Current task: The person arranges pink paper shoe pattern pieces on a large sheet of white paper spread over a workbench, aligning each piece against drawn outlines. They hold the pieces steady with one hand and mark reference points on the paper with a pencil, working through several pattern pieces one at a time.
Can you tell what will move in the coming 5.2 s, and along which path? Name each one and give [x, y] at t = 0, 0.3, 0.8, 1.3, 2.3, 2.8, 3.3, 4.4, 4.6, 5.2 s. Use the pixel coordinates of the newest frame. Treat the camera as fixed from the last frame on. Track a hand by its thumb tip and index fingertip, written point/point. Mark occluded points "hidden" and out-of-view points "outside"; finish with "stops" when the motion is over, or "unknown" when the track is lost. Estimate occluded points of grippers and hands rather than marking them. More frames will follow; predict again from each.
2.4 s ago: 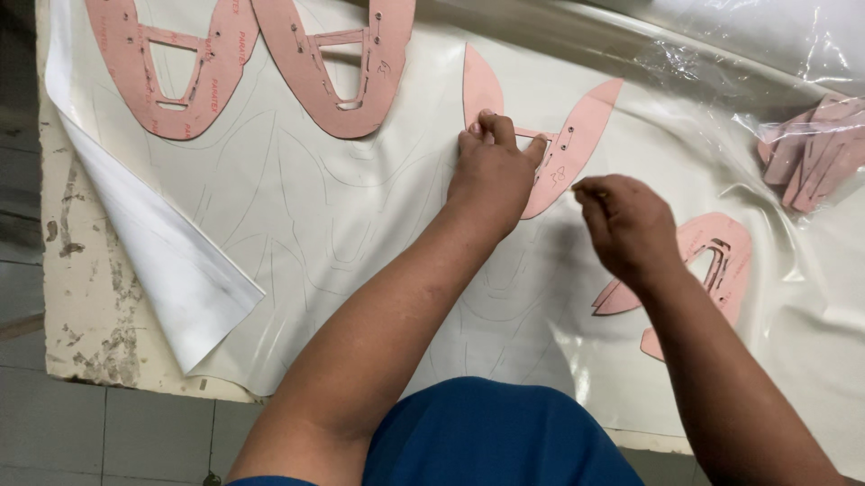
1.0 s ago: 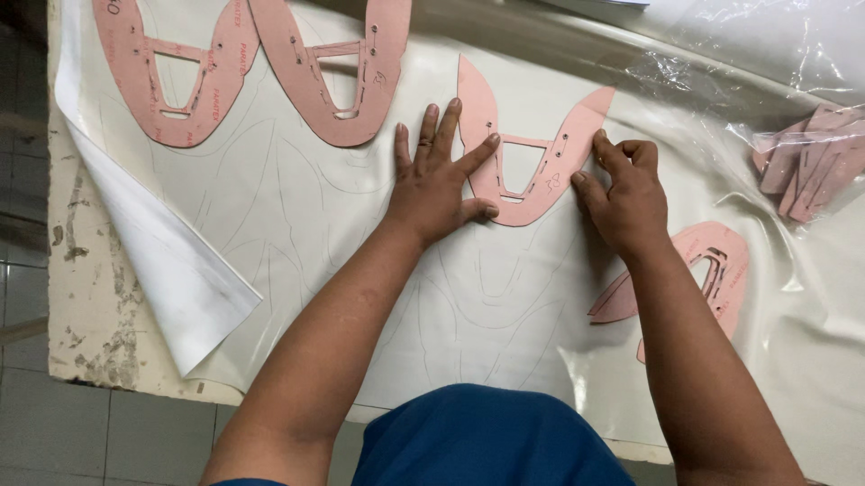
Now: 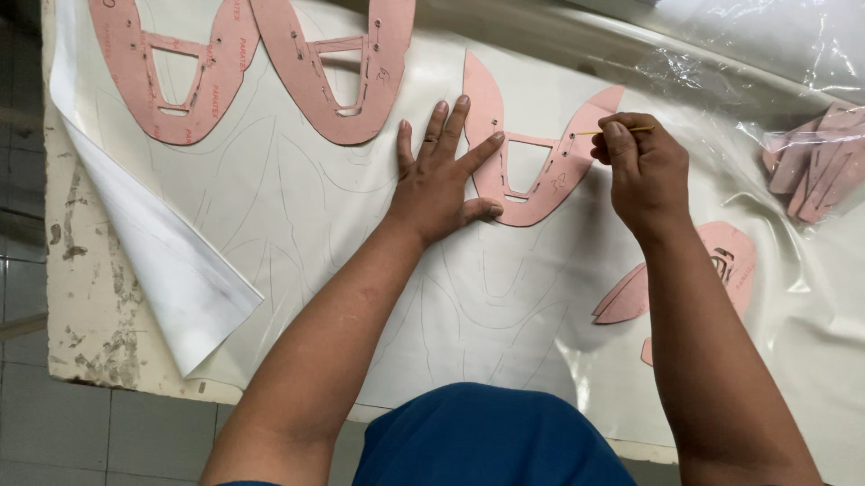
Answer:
pink U-shaped shoe pattern marked 38: [534, 146] [534, 146] [535, 145] [536, 145] [537, 146] [538, 145] [538, 146] [509, 139] [499, 147] [497, 146]
thin yellow pencil: [611, 131] [605, 134] [615, 126] [599, 154] [565, 187] [540, 197] [543, 176] [537, 117] [522, 123] [522, 145]
right hand: [613, 124]/[605, 126] [597, 131]/[598, 128] [599, 126]/[594, 130] [583, 153]/[584, 153] [548, 190]/[553, 185] [533, 205]/[537, 197] [526, 182]/[522, 176] [517, 115]/[515, 111] [507, 118]/[509, 112] [510, 146]/[512, 138]

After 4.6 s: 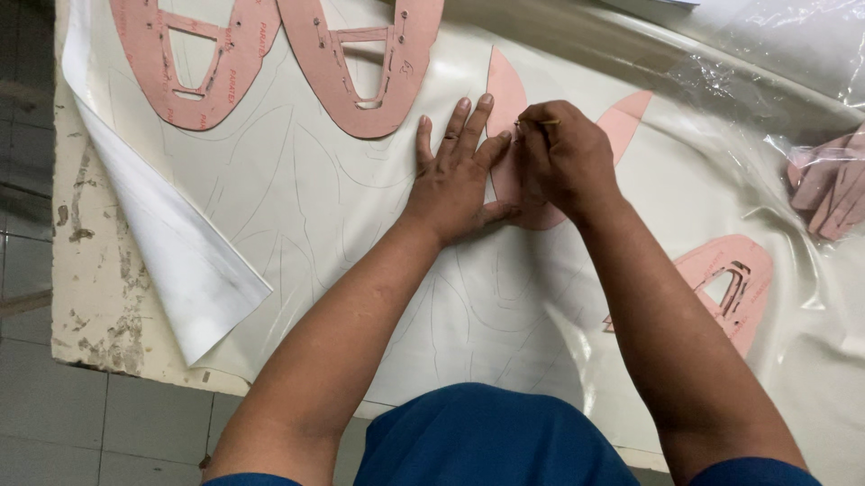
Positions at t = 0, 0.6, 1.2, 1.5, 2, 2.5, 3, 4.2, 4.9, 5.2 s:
pink U-shaped shoe pattern marked 38: [514, 146] [512, 145] [519, 142] [516, 142] [556, 144] [552, 142] [552, 141] [451, 299] [401, 222] [406, 223]
thin yellow pencil: [541, 123] [539, 145] [559, 136] [547, 142] [552, 175] [557, 205] [519, 210] [657, 291] [578, 286] [558, 334]
left hand: [517, 215]/[508, 130] [520, 215]/[504, 128] [519, 218]/[503, 130] [518, 213]/[497, 123] [516, 217]/[497, 123] [503, 174]/[497, 125] [503, 174]/[496, 129] [432, 353]/[413, 295] [404, 292]/[379, 254] [408, 295]/[365, 247]
right hand: [525, 117]/[528, 111] [527, 146]/[528, 137] [537, 138]/[536, 133] [526, 150]/[524, 142] [510, 194]/[511, 188] [539, 205]/[531, 198] [514, 210]/[514, 202] [646, 297]/[651, 275] [569, 302]/[560, 280] [544, 336]/[527, 326]

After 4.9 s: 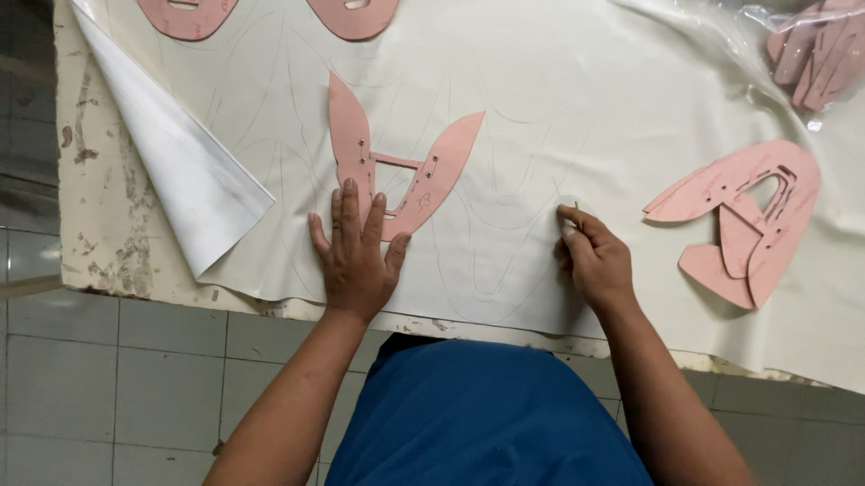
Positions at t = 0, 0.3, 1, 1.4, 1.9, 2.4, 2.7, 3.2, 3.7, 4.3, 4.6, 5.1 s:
thin yellow pencil: [576, 219] [560, 264] [517, 320] [516, 321] [551, 266] [542, 229] [541, 228] [560, 119] [554, 119] [655, 248] [751, 274] [829, 283]
large white sheet: [500, 169] [500, 169] [500, 169] [500, 169] [500, 169] [500, 169] [500, 169] [500, 169] [500, 169] [500, 169] [500, 169] [559, 160]
left hand: [405, 235]/[378, 198] [409, 238]/[364, 187] [409, 233]/[373, 188] [409, 234]/[371, 188] [410, 234]/[365, 190] [409, 236]/[367, 192] [409, 238]/[367, 194] [407, 243]/[367, 199] [407, 245]/[367, 201] [404, 231]/[367, 188] [386, 229]/[350, 177] [455, 276]/[442, 234]
right hand: [569, 234]/[558, 215] [546, 266]/[529, 261] [498, 317]/[499, 313] [496, 319]/[496, 315] [523, 261]/[524, 256] [518, 227]/[520, 223] [519, 224]/[521, 222] [535, 117]/[540, 114] [532, 116]/[535, 116] [638, 255]/[630, 230] [709, 262]/[747, 261] [800, 269]/[840, 272]

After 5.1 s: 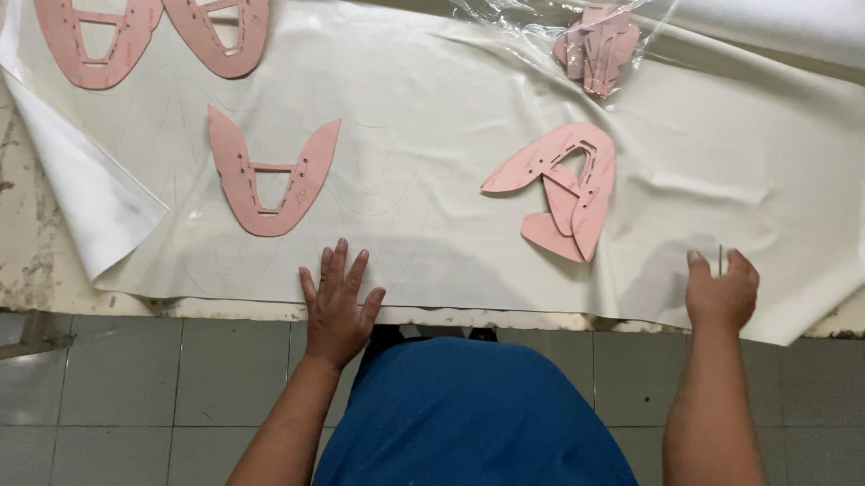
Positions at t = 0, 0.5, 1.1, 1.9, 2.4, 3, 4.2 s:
thin yellow pencil: [720, 261] [745, 252] [568, 223] [562, 245] [556, 242] [549, 239] [549, 237]
pink U-shaped shoe pattern marked 37: [565, 178] [565, 178] [559, 184] [488, 265] [486, 258] [494, 248] [491, 241]
pink U-shaped shoe pattern with slots: [543, 232] [543, 232] [543, 232] [543, 232] [634, 169] [655, 189] [655, 189]
small pink shoe tongue pattern: [561, 207] [561, 207] [561, 207] [561, 207] [628, 186] [645, 205] [645, 205]
large white sheet: [432, 165] [432, 167] [418, 181] stops
left hand: [377, 291]/[360, 252] [359, 288]/[342, 249] [366, 284]/[347, 243] [398, 298]/[387, 257] [454, 322]/[464, 284] [461, 288]/[452, 239] [462, 283]/[444, 229]
right hand: [691, 251]/[730, 250] [725, 249]/[753, 253] [544, 237]/[581, 215] [552, 252]/[551, 243] [608, 211]/[625, 191] [538, 258]/[549, 224] [535, 254]/[549, 224]

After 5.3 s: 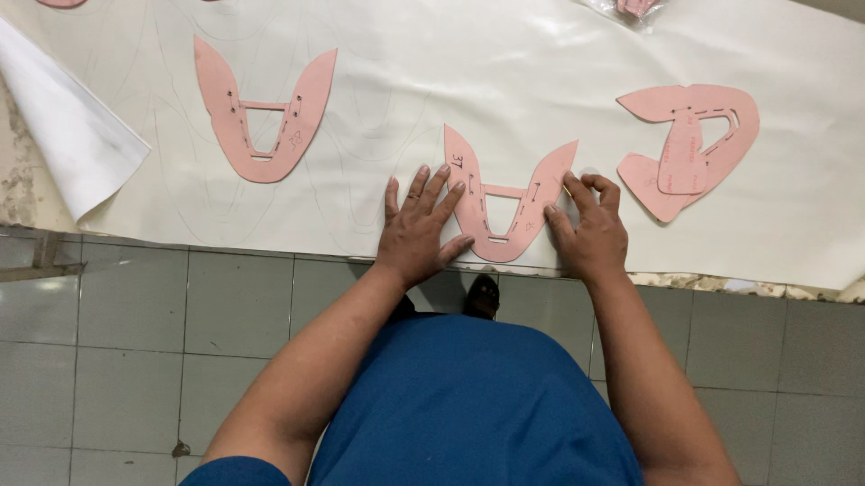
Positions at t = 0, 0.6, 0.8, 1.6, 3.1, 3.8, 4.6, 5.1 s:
thin yellow pencil: [568, 192] [567, 194] [567, 196] [467, 180] [507, 192] [513, 244] [547, 192] [573, 153]
pink U-shaped shoe pattern marked 37: [504, 193] [503, 194] [504, 194] [522, 210] [504, 199] stops
left hand: [470, 241]/[460, 186] [475, 251]/[459, 186] [475, 250]/[458, 186] [482, 251]/[482, 240] [477, 226]/[474, 191] [475, 228]/[473, 194] [485, 229]/[509, 191] [484, 229]/[509, 192]
right hand: [549, 210]/[569, 177] [548, 213]/[567, 179] [548, 213]/[567, 180] [464, 181]/[462, 184] [509, 191]/[509, 189] [514, 246]/[515, 242] [548, 195]/[547, 190] [573, 153]/[574, 153]

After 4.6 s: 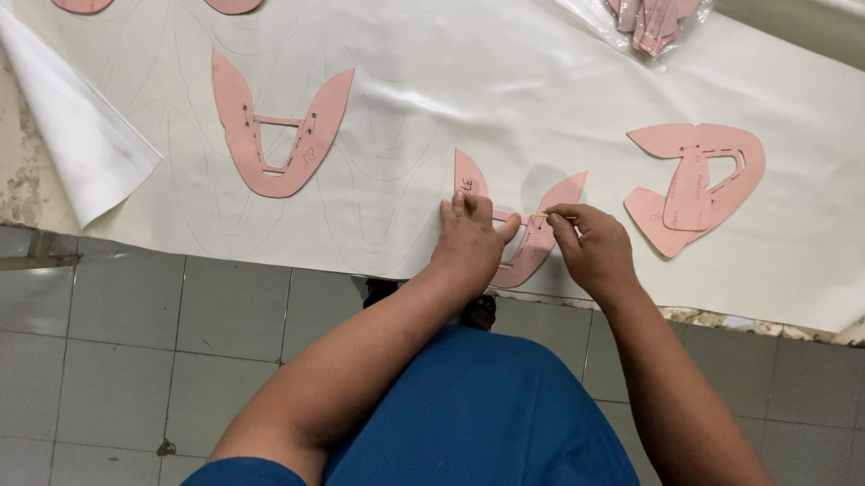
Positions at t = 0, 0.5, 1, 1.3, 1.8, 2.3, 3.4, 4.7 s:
thin yellow pencil: [551, 215] [580, 178] [603, 186] [562, 266] [500, 290] [521, 265] [514, 162] [515, 244]
left hand: [488, 247]/[514, 210] [487, 247]/[513, 211] [484, 249]/[513, 210] [483, 247]/[513, 211] [479, 238]/[483, 211] [486, 238]/[482, 219] [498, 234]/[494, 212] [482, 261]/[485, 219]
right hand: [552, 218]/[552, 213] [579, 178]/[581, 178] [598, 187]/[600, 185] [556, 269]/[556, 262] [505, 298]/[500, 289] [513, 264]/[512, 255] [511, 170]/[510, 164] [514, 243]/[514, 238]

